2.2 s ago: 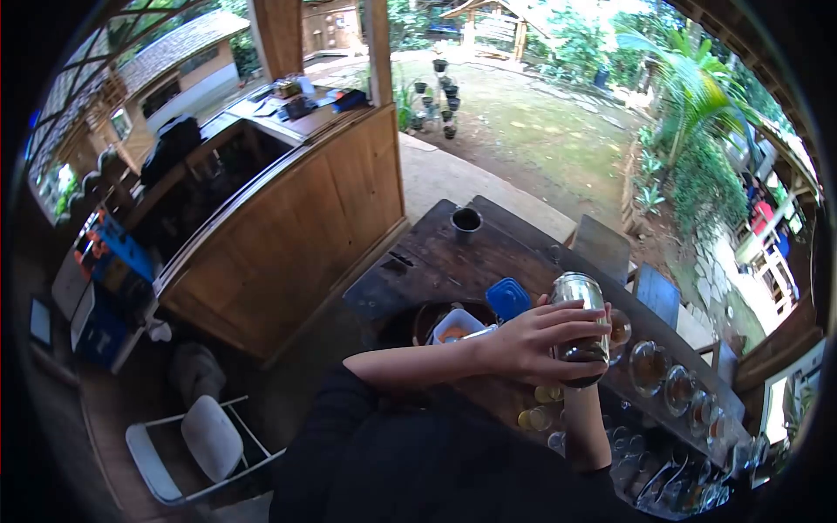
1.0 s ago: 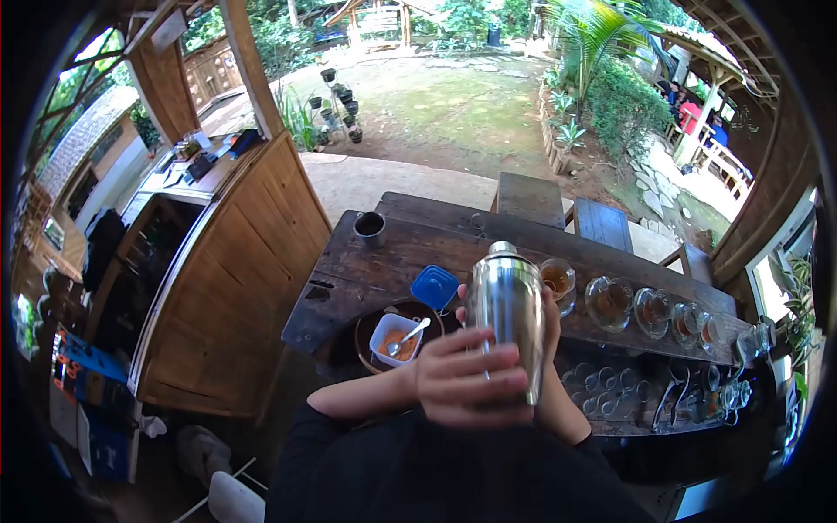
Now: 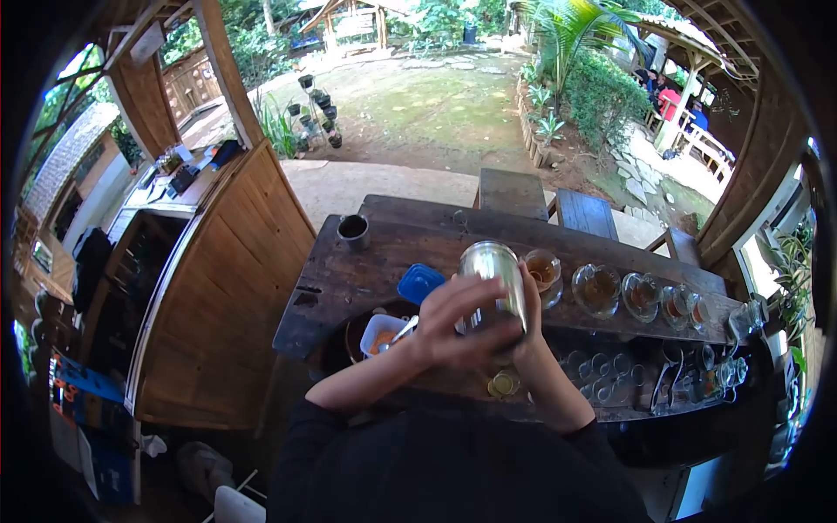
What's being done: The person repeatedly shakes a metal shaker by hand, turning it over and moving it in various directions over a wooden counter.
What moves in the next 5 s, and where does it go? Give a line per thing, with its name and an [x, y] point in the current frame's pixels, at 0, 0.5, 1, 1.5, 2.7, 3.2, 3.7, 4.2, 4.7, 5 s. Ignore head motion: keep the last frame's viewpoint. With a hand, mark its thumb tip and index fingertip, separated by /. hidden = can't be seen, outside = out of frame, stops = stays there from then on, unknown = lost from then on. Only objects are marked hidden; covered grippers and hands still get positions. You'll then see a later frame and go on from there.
stainless steel cocktail shaker: [493, 294] [519, 341] [513, 310] [502, 279] [499, 301] [525, 328] [506, 295] [503, 275] [502, 326] [488, 285]
left hand: [513, 355]/[524, 349] [513, 410]/[527, 429] [523, 369]/[534, 353] [532, 348]/[532, 311] [523, 359]/[532, 346] [527, 380]/[544, 351] [523, 362]/[530, 349] [524, 334]/[533, 316] [520, 399]/[523, 397] [523, 336]/[515, 302]
right hand: [528, 265]/[474, 263] [569, 296]/[486, 271] [550, 280]/[492, 267] [546, 263]/[480, 255] [549, 270]/[477, 251] [586, 314]/[485, 253] [556, 276]/[485, 252] [540, 257]/[486, 252] [548, 295]/[481, 270] [527, 268]/[473, 260]

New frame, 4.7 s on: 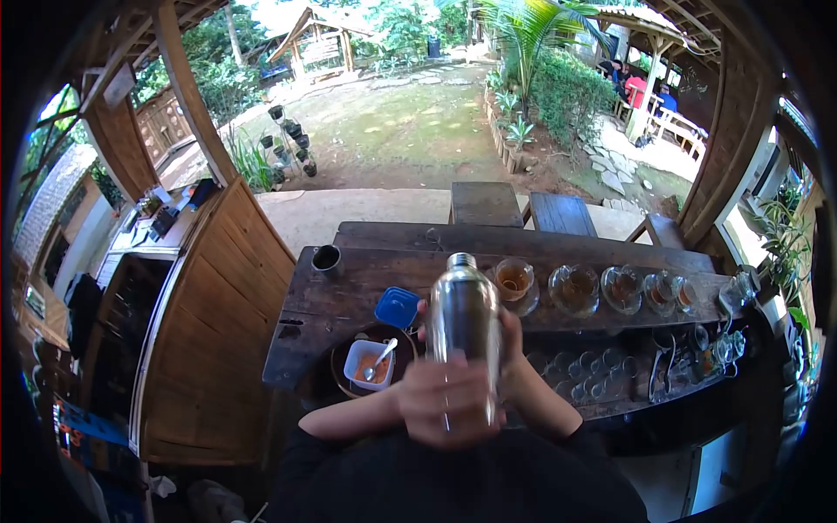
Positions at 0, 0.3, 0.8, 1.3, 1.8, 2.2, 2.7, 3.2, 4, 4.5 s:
stainless steel cocktail shaker: [463, 343] [450, 303] [455, 337] [469, 363] [453, 318] [459, 318] [434, 292] [469, 277] [474, 317] [500, 349]
left hand: [488, 411]/[487, 410] [487, 350]/[472, 319] [489, 397]/[479, 371] [486, 413]/[495, 407] [485, 362]/[471, 337] [488, 371]/[482, 355] [476, 341]/[448, 303] [441, 318]/[405, 259] [433, 299]/[451, 299] [430, 305]/[447, 296]
right hand: [507, 307]/[441, 290] [490, 281]/[438, 279] [496, 308]/[435, 297] [518, 320]/[434, 305] [490, 294]/[444, 290] [498, 293]/[444, 288] [483, 290]/[439, 277] [514, 280]/[528, 251] [451, 350]/[498, 308] [463, 384]/[524, 342]

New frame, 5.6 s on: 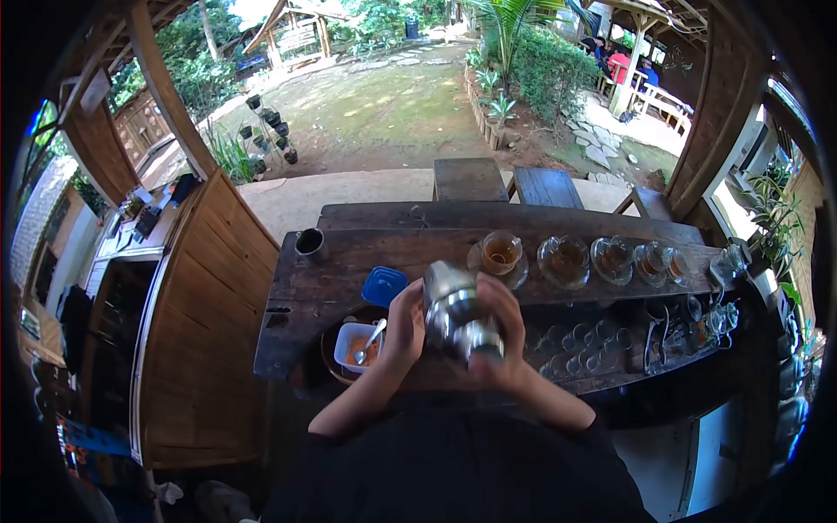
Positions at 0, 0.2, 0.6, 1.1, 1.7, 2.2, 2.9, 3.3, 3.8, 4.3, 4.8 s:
stainless steel cocktail shaker: [460, 314] [508, 348] [492, 356] [504, 321] [528, 285] [567, 287] [509, 302] [496, 277] [464, 280] [454, 283] [453, 315]
left hand: [423, 296]/[437, 281] [418, 291]/[434, 265] [429, 280]/[447, 264] [393, 305]/[408, 276] [429, 286]/[441, 263] [416, 273]/[437, 246] [417, 276]/[446, 263] [458, 344]/[460, 277] [493, 335]/[487, 300] [469, 342]/[474, 303] [470, 372]/[480, 341]
right hand: [458, 368]/[500, 300] [513, 369]/[540, 313] [478, 403]/[520, 369] [475, 377]/[552, 288] [498, 319]/[572, 277] [638, 307]/[635, 261] [550, 293]/[575, 232] [538, 260]/[536, 214] [490, 225]/[433, 236] [483, 233]/[427, 246] [480, 250]/[417, 259]

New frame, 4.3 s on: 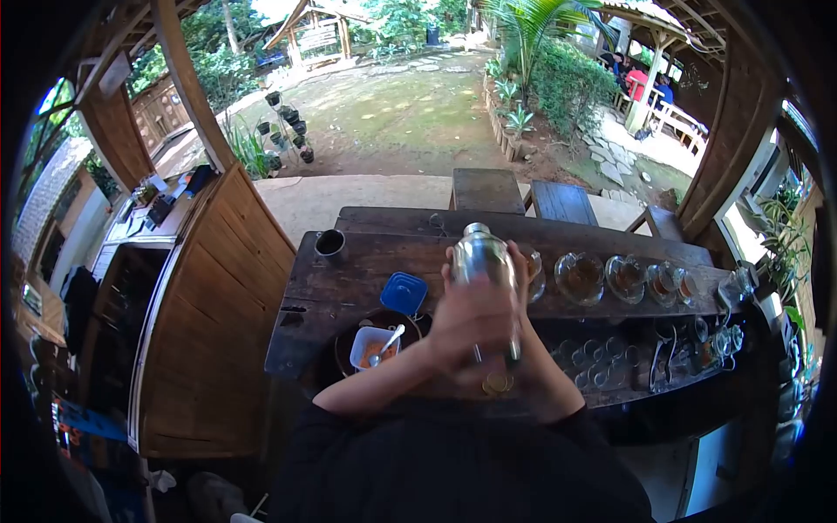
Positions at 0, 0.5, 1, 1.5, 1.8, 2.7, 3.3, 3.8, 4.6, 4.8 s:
stainless steel cocktail shaker: [485, 294] [484, 325] [478, 297] [491, 309] [490, 318] [498, 311] [487, 283] [498, 310] [497, 296] [499, 298]
left hand: [498, 353]/[505, 315] [498, 381]/[511, 352] [499, 349]/[510, 314] [506, 378]/[520, 357] [505, 389]/[519, 356] [506, 398]/[520, 367] [516, 362]/[527, 330] [512, 371]/[520, 331] [514, 369]/[525, 327] [519, 388]/[536, 354]
right hand: [513, 248]/[459, 256] [510, 264]/[448, 268] [506, 255]/[458, 263] [519, 257]/[464, 260] [510, 259]/[456, 263] [526, 253]/[459, 257] [522, 240]/[469, 245] [527, 253]/[472, 258] [529, 243]/[473, 251] [537, 247]/[480, 248]

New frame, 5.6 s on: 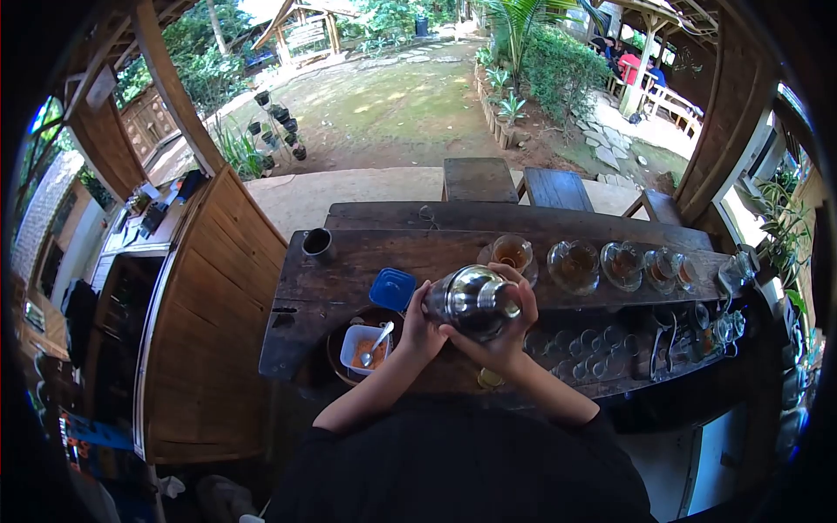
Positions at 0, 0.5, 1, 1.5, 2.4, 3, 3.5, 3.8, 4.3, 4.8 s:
stainless steel cocktail shaker: [473, 302] [507, 330] [494, 342] [465, 289] [481, 326] [478, 311] [475, 342] [477, 350] [455, 322] [454, 307]
left hand: [423, 281]/[450, 275] [445, 281]/[467, 271] [425, 279]/[447, 268] [424, 266]/[443, 269] [431, 264]/[459, 257] [423, 262]/[446, 264] [410, 275]/[430, 253] [400, 280]/[421, 259] [403, 275]/[421, 267] [417, 277]/[435, 272]
right hand: [445, 341]/[535, 290] [465, 361]/[552, 330] [457, 374]/[542, 325] [452, 338]/[491, 280] [450, 361]/[510, 300] [457, 354]/[505, 294] [472, 370]/[497, 324] [436, 378]/[506, 319] [455, 392]/[478, 332] [443, 355]/[487, 308]

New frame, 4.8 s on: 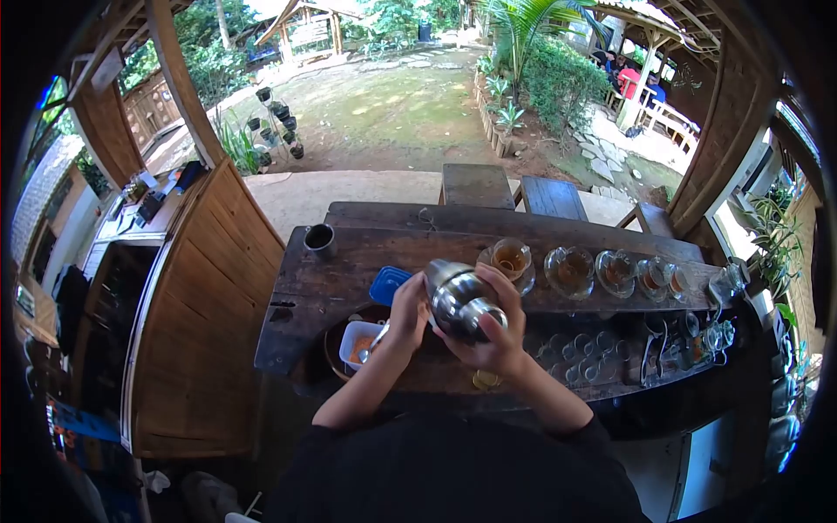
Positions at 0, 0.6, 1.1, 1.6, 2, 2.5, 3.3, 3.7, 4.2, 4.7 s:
stainless steel cocktail shaker: [462, 302] [486, 362] [463, 293] [487, 327] [507, 251] [511, 331] [476, 279] [473, 284] [483, 326] [493, 343]
left hand: [424, 273]/[441, 269] [418, 282]/[443, 268] [424, 254]/[442, 249] [432, 285]/[450, 273] [439, 292]/[445, 271] [507, 376]/[508, 381] [487, 337]/[490, 301] [483, 337]/[493, 305] [484, 380]/[490, 347] [483, 369]/[488, 379]
right hand: [451, 348]/[501, 299] [473, 421]/[513, 352] [468, 345]/[490, 292] [467, 383]/[502, 342] [533, 257]/[564, 226] [545, 267]/[483, 250] [505, 246]/[456, 246] [497, 251]/[455, 253] [521, 279]/[480, 265] [530, 278]/[483, 247]

